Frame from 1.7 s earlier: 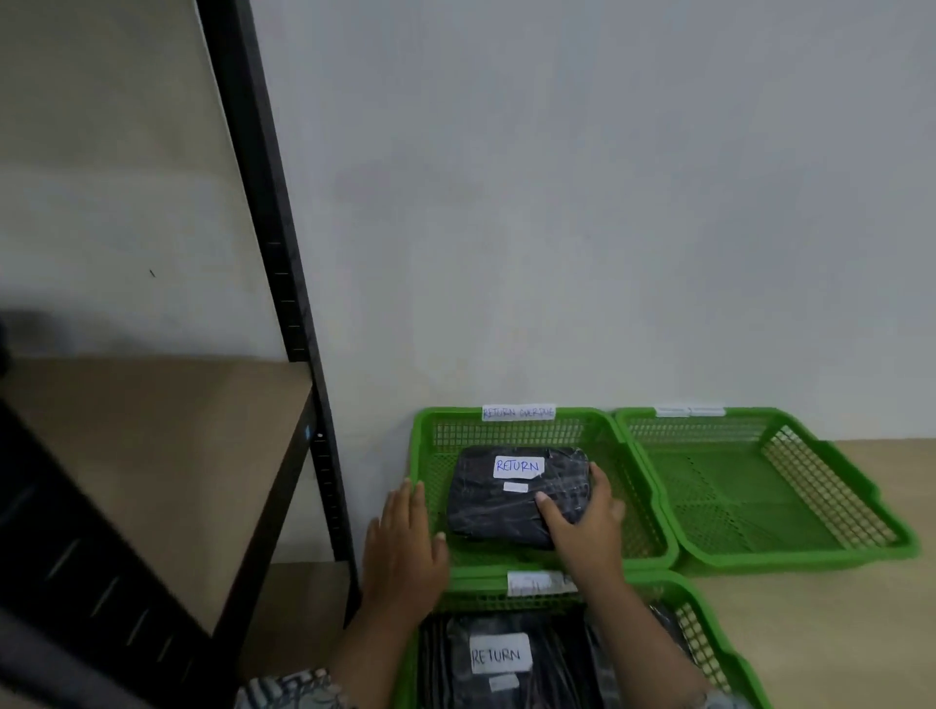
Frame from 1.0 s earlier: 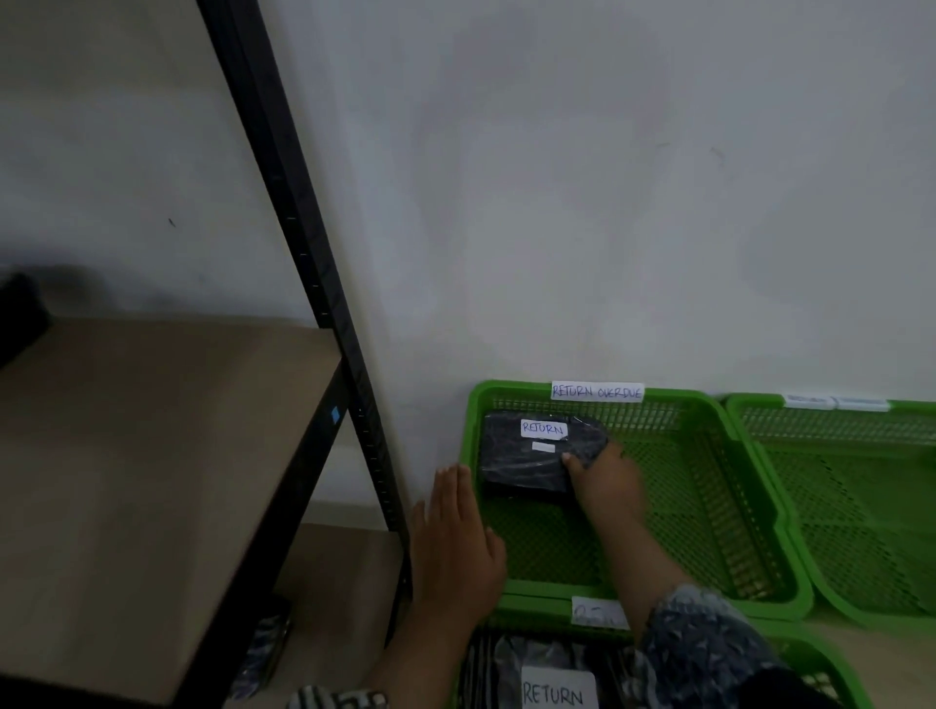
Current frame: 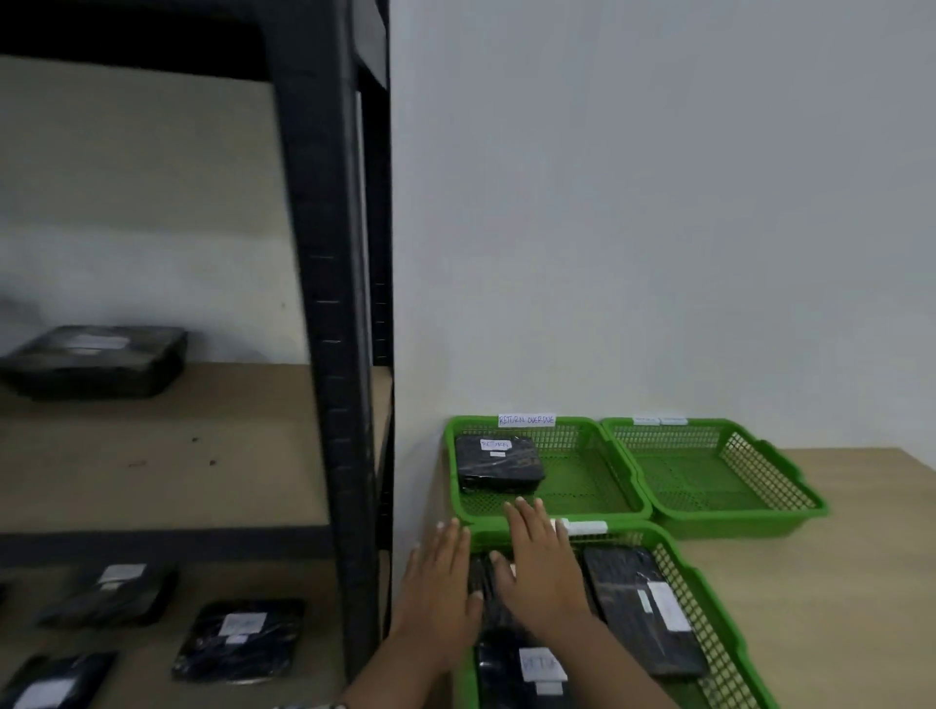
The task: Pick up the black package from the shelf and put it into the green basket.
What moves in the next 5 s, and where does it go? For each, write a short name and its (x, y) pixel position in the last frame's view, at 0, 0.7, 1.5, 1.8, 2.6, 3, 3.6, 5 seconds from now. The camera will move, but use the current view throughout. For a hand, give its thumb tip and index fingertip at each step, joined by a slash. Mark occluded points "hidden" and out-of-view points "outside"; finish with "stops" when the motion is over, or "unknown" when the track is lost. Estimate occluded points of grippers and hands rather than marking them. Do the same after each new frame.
flat black package with RETURN label: hidden outside outside outside outside outside outside (586, 525)
left hand: (476, 575)/(464, 515) outside/(33, 669) outside outside outside outside outside (508, 541)/(506, 490)
right hand: (497, 557)/(508, 530) outside/(113, 646) outside outside outside outside outside/(79, 595) (623, 550)/(670, 522)

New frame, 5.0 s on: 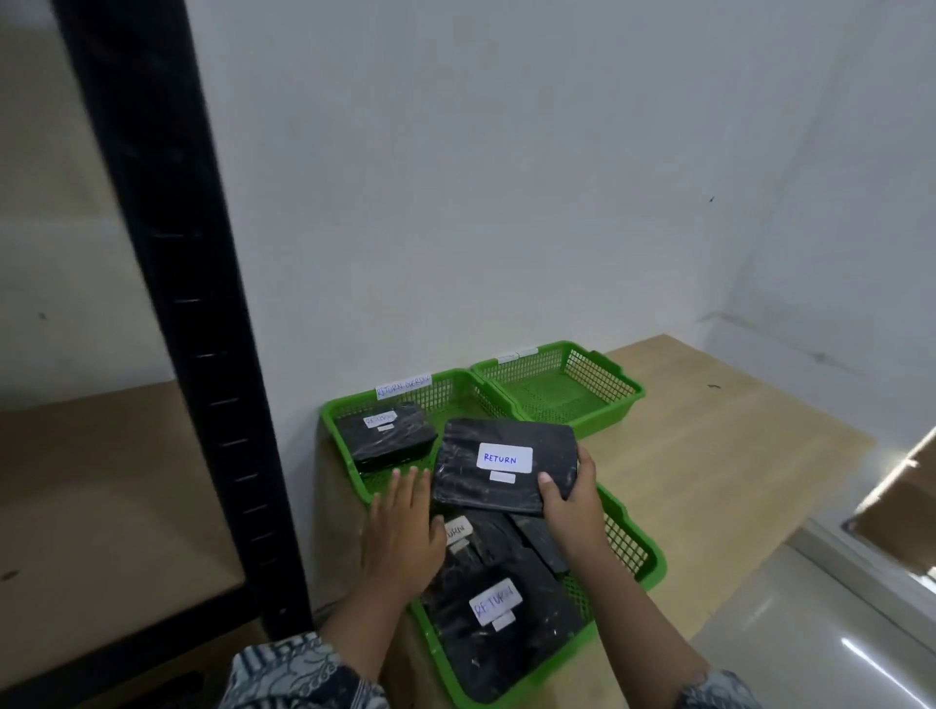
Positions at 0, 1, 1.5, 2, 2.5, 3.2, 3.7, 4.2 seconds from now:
flat black package with RETURN label: (505, 465) (417, 470) (409, 474) (414, 460) stops
left hand: (439, 506)/(423, 459) (381, 488)/(353, 462) (388, 480)/(354, 460) (408, 483)/(371, 458) (412, 625)/(383, 570) outside outside outside
right hand: (543, 474)/(570, 437) (444, 453)/(453, 444) (435, 457)/(438, 453) (438, 450)/(437, 412) (426, 577)/(421, 526) outside outside outside

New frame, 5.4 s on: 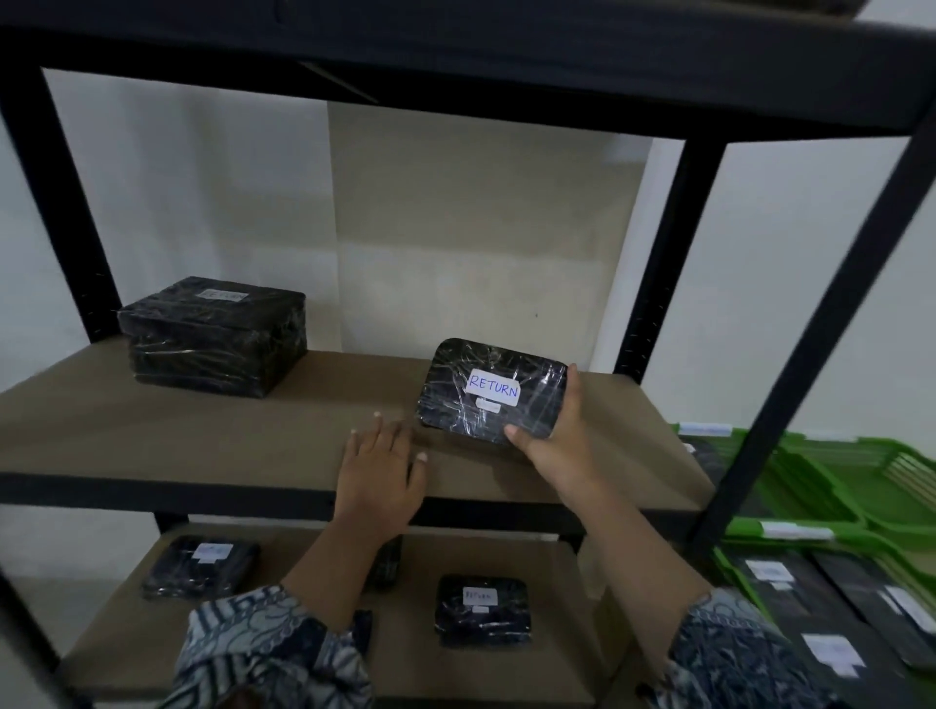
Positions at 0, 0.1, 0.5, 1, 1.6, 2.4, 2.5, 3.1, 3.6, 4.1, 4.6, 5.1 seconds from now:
black wrapped tub with RETURN label: (493, 393) (510, 408) (597, 497) (816, 606) (932, 559) (802, 463) (796, 463) (770, 471) (776, 477) (776, 477) (776, 477) hidden
left hand: (423, 450)/(407, 419) (428, 469)/(413, 434) (487, 574)/(473, 512) (706, 653)/(696, 579) (844, 598)/(813, 539) (710, 506)/(680, 474) (712, 510)/(678, 485) (710, 509)/(671, 491) (741, 509)/(705, 477) (782, 614)/(742, 574) (682, 708)/(624, 647) (410, 692)/(356, 608)
right hand: (505, 427)/(568, 362) (525, 443)/(591, 378) (624, 554)/(703, 470) (883, 677)/outside outside (804, 478)/(861, 478) (799, 476)/(853, 477) (778, 484)/(814, 505) (780, 491)/(786, 461) (785, 587)/(760, 551) (693, 688)/(651, 630) (457, 629)/(439, 541)

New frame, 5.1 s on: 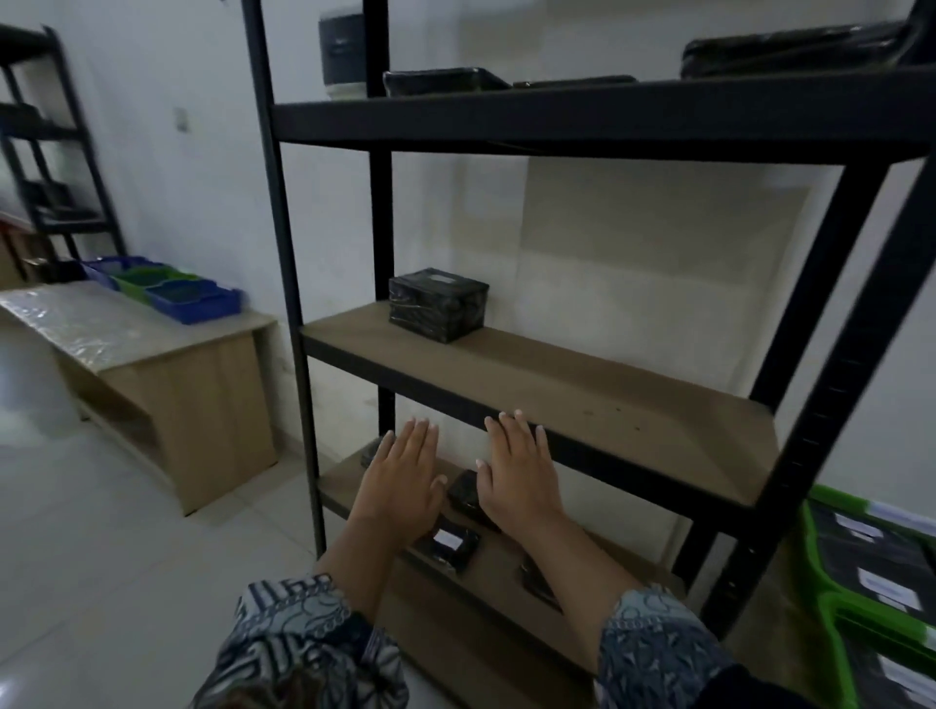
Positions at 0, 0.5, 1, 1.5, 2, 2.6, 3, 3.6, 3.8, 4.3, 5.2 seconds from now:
large black wrapped box: (437, 304) (437, 304) (437, 304) (445, 310) (447, 307) (454, 312) (453, 319) (440, 308) stops
left hand: (446, 463)/(435, 413) (414, 362)/(407, 329) (390, 329)/(391, 312) (373, 335)/(383, 325) (373, 337)/(384, 327) (373, 337)/(382, 329) (370, 335)/(383, 326) (423, 415)/(436, 380) (461, 494)/(474, 456) (505, 601)/(512, 562) (509, 594)/(506, 575)
right hand: (482, 451)/(490, 407) (429, 351)/(438, 322) (425, 294)/(436, 274) (422, 307)/(428, 278) (415, 329)/(412, 299) (418, 316)/(419, 287) (423, 310)/(426, 274) (457, 416)/(465, 388) (507, 485)/(510, 456) (557, 605)/(566, 577) (565, 600)/(610, 582)

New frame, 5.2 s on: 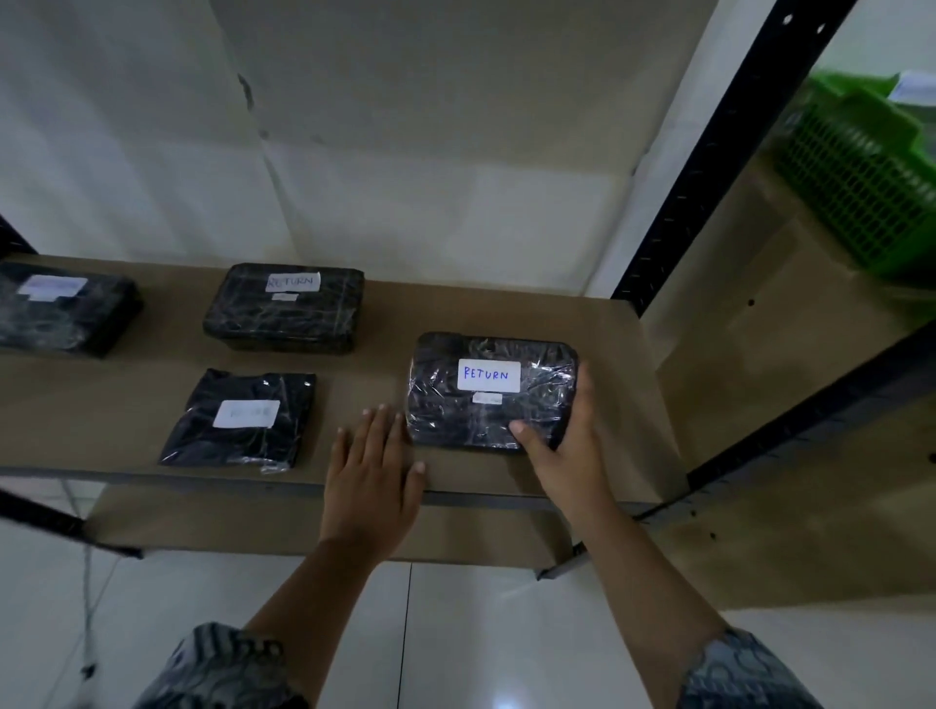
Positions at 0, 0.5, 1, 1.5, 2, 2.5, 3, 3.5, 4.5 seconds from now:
glossy black package with RETURN label: (491, 390) (526, 445) outside hidden outside outside outside outside outside
left hand: (414, 458)/(394, 423) (383, 501)/(376, 439) outside/(601, 529) unknown
right hand: (515, 424)/(577, 362) (585, 463)/(618, 426) unknown

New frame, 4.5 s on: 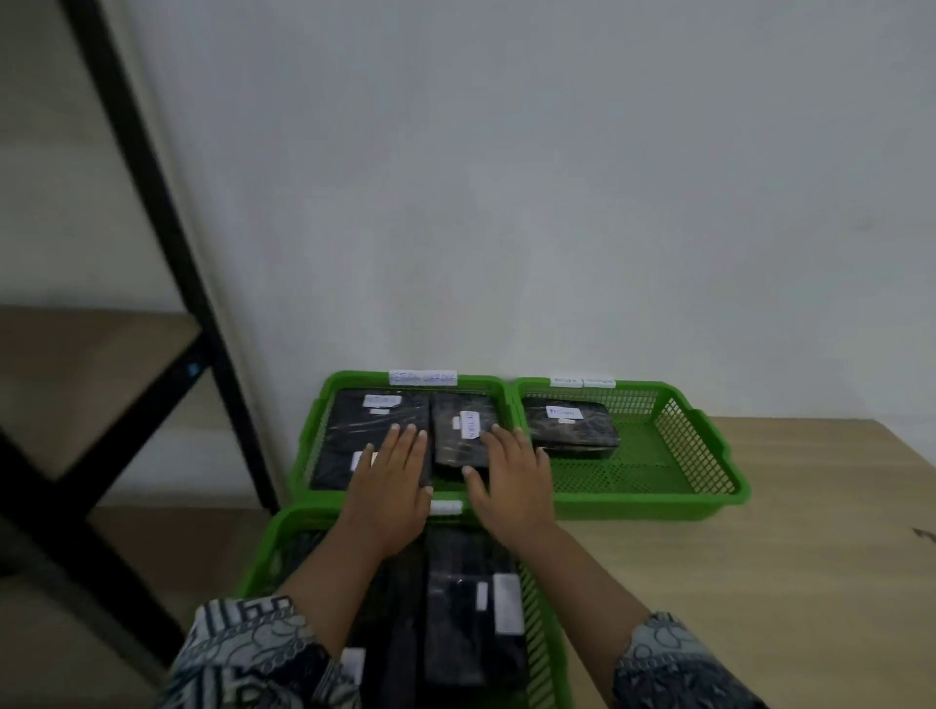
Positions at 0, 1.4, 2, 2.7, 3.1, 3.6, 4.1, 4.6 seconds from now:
left hand: (429, 476)/(418, 424) outside outside outside outside outside outside outside
right hand: (469, 460)/(482, 429) outside outside outside outside outside outside/(3, 542) outside

